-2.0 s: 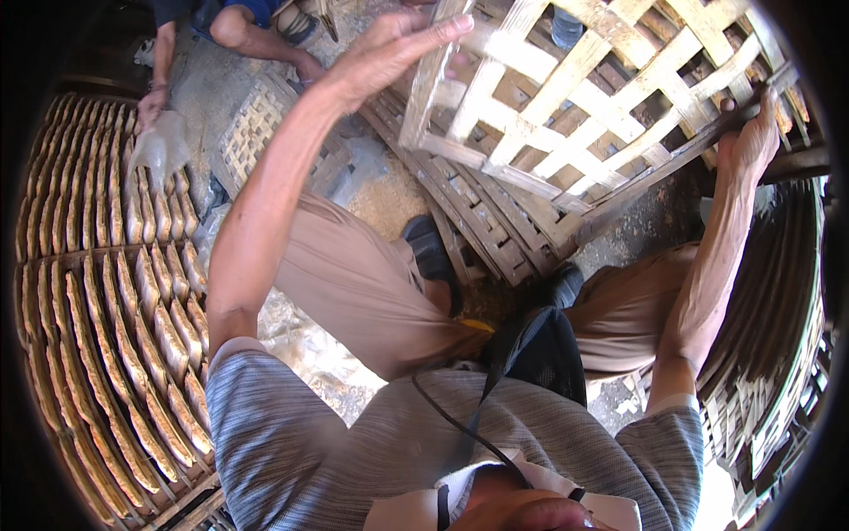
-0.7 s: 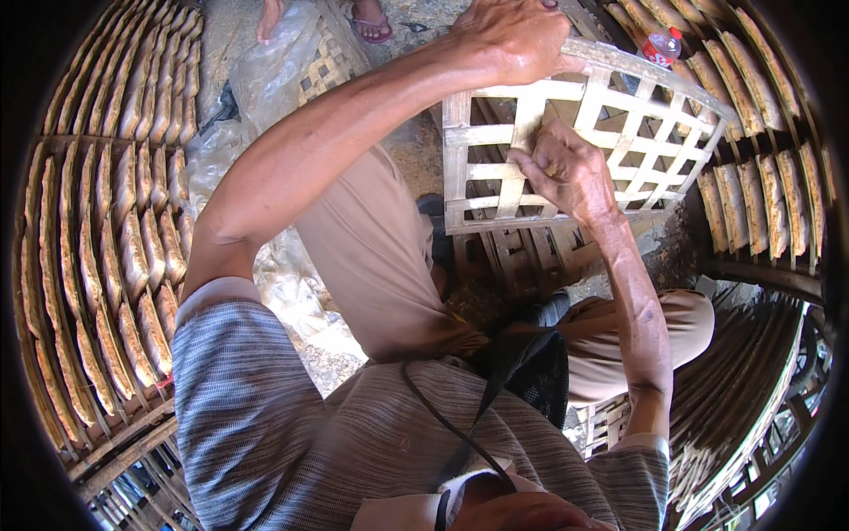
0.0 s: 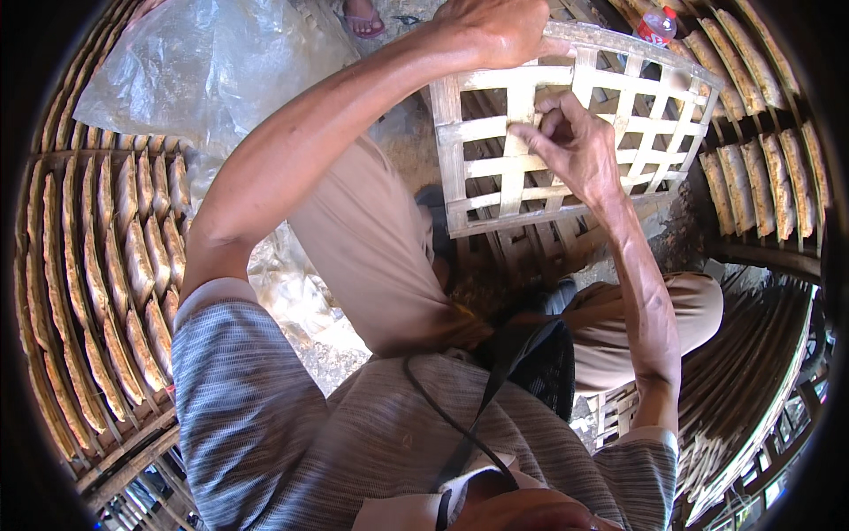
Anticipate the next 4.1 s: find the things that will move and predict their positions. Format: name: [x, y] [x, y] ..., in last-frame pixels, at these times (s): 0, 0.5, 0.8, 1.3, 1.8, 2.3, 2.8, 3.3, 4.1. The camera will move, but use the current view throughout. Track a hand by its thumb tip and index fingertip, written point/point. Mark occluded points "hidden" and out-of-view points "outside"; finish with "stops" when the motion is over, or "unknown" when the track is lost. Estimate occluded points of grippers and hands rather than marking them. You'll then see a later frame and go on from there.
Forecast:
woven bamboo tray: [573, 126] [571, 125] [576, 125] [626, 110] [669, 49] [661, 48] [644, 53] [651, 45] [669, 58]
left hand: [564, 53]/[510, 40] [566, 56]/[514, 37] [567, 54]/[506, 38] [613, 28]/outside outside outside outside outside outside
right hand: [527, 123]/[544, 112] [525, 125]/[529, 122] [548, 121]/[544, 112] [677, 99]/[710, 94] [784, 155]/[781, 159] [766, 147]/[757, 140] [752, 132]/[743, 139] [708, 122]/[788, 116] [771, 143]/[760, 144]

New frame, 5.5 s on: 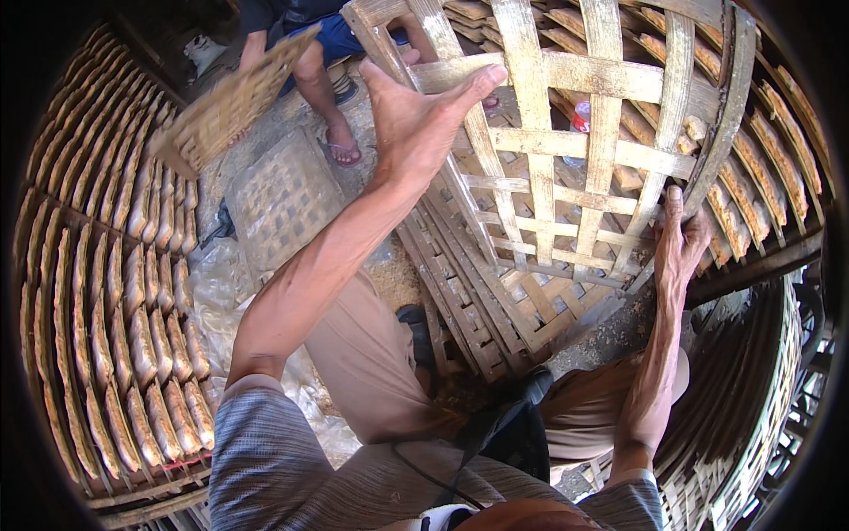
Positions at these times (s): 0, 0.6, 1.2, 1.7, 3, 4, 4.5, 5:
woven bamboo tray: [568, 143] [561, 142] [565, 143] [564, 142] [571, 181] [581, 133] [573, 162] [571, 133]
left hand: [502, 76]/[416, 51] [500, 107]/[397, 11] [513, 150]/[494, 116] [484, 141]/[492, 119] [445, 72]/[442, 44] [473, 134]/[448, 107] [492, 129]/[466, 106] [491, 104]/[452, 126]
right hand: [673, 188]/[666, 196] [668, 195]/[668, 198] [667, 192]/[665, 194] [666, 191]/[664, 194] [681, 188]/[672, 205] [687, 191]/[657, 207] [691, 192]/[662, 204] [682, 194]/[655, 208]

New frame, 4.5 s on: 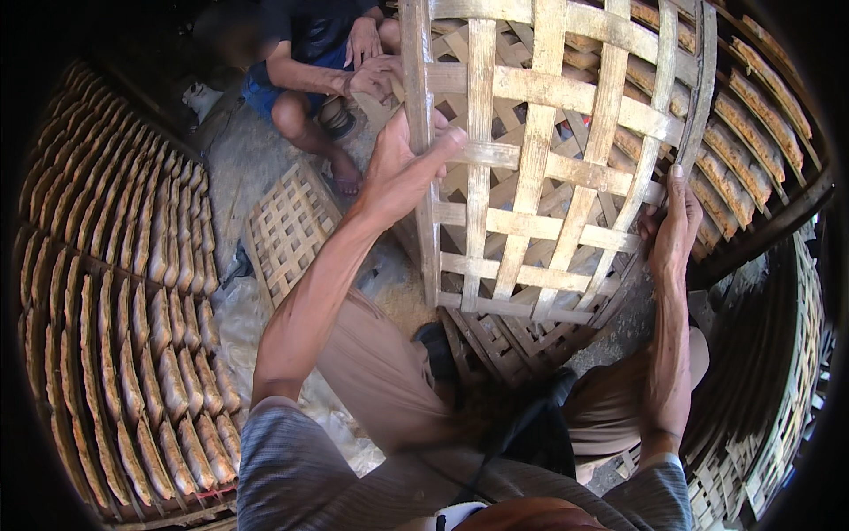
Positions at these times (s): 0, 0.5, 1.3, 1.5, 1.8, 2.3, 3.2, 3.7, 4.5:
woven bamboo tray: [554, 162] [549, 133] [568, 127] [586, 145] [598, 157] [599, 161] [575, 188] [617, 181] [665, 180]
clear plastic sheet: hidden hidden hidden hidden hidden hidden [480, 263] [480, 263] [505, 213]
left hand: [471, 145]/[445, 127] [466, 121]/[435, 147] [425, 109]/[426, 142] [433, 113]/[430, 146] [446, 118]/[436, 133] [462, 129]/[452, 144] [471, 185]/[470, 178] [465, 149]/[452, 150] [502, 269]/[502, 234]
right hand: [678, 168]/[653, 186] [669, 172]/[646, 192] [680, 167]/[659, 178] [693, 165]/[711, 147] [696, 171]/[714, 149] [701, 171]/[709, 166] [700, 160]/[682, 171] [728, 162]/[718, 164] [720, 174]/[726, 175]

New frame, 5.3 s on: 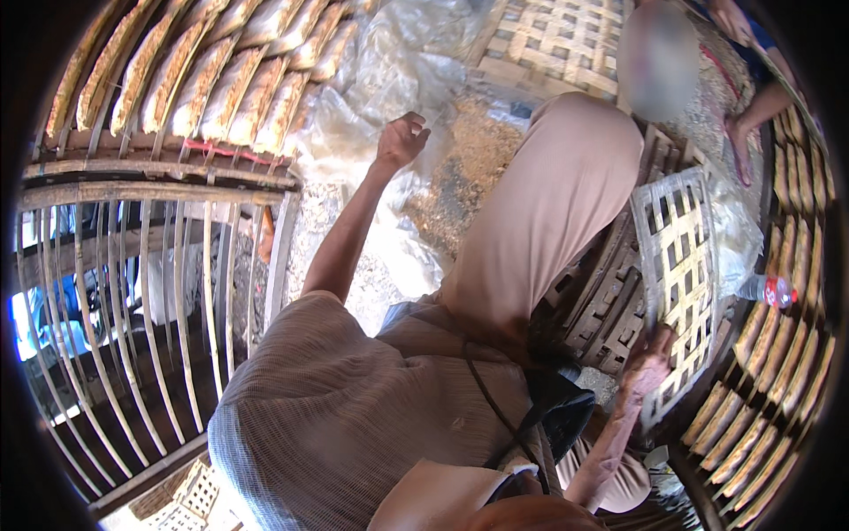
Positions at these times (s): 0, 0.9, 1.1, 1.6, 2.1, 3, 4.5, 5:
woven bamboo tray: [679, 281] [663, 271] [668, 275] [656, 279] stops
clear plastic sheet: [385, 86] [375, 114] [375, 118] [379, 139] [365, 155] [367, 154] [360, 128] [453, 53]
left hand: [430, 130]/[420, 118] [347, 80]/[352, 81] [324, 81]/[327, 85] [369, 122]/[362, 139] [363, 109]/[382, 124] [318, 131]/[322, 122] [348, 123]/[344, 93] [351, 8]/outside
right hand: [651, 327]/[661, 325] [640, 318]/[646, 315] [643, 317]/[647, 312] [681, 269]/[681, 257] [386, 122]/[413, 113] [469, 128]/[462, 106] [433, 107]/[438, 73] [577, 31]/[589, 48]

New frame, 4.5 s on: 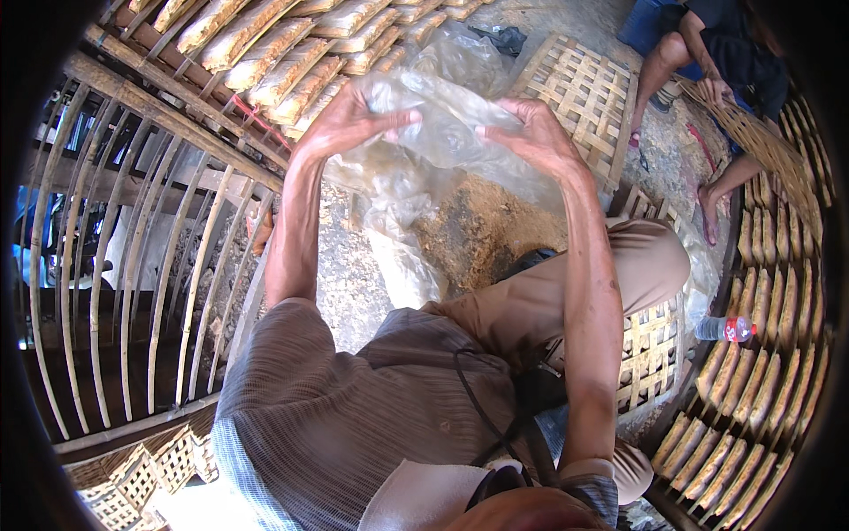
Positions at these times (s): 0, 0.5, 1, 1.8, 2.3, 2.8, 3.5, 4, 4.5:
woven bamboo tray: [639, 342] [639, 342] [639, 342] [639, 342] [639, 342] [639, 342] [650, 302] [743, 330] [777, 311]
clear plastic sheet: [451, 126] [516, 98] [546, 80] [547, 127] [547, 127] [555, 109] [592, 116] stops
left hand: [420, 125]/[413, 102] [430, 35]/[432, 22] outside [507, 89]/[487, 71] [529, 45]/[521, 41] [530, 41]/[519, 21] [530, 123]/[528, 109] [577, 82]/[578, 71] [754, 185]/[764, 155]
right hand: [483, 133]/[487, 109] [597, 100]/[601, 114] [585, 129]/[573, 130] [598, 148]/[599, 149] [611, 116]/[612, 114] [616, 109]/[621, 109] [581, 350]/[596, 327] [737, 357]/[749, 357] [792, 359]/[800, 354]

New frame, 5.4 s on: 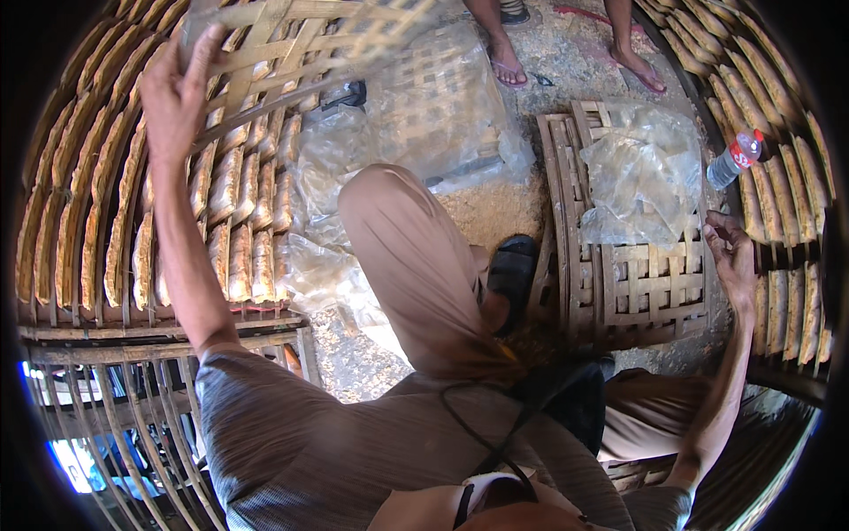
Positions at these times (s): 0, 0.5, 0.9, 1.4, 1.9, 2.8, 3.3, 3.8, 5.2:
woven bamboo tray: [305, 40] [432, 99] stops
clear plastic sheet: [641, 173] [641, 173] [641, 173] [646, 171] [644, 197] [737, 222] [743, 222] [701, 217] [719, 217]
left hand: [215, 37]/[212, 33] [423, 168]/[417, 165] [457, 87]/[452, 73] [605, 214]/[622, 173] [640, 148]/[638, 147] [762, 211]/[768, 156] [772, 182]/[775, 179] [746, 155]/[738, 158] [745, 165]/[740, 155]
right hand: [708, 228]/[708, 214] [674, 263]/[679, 251] [652, 266]/[659, 242] [640, 211]/[637, 212] [683, 211]/[683, 217] [805, 246]/[805, 238] [785, 237]/[790, 222] [780, 340]/[803, 313] [755, 193]/[758, 169]

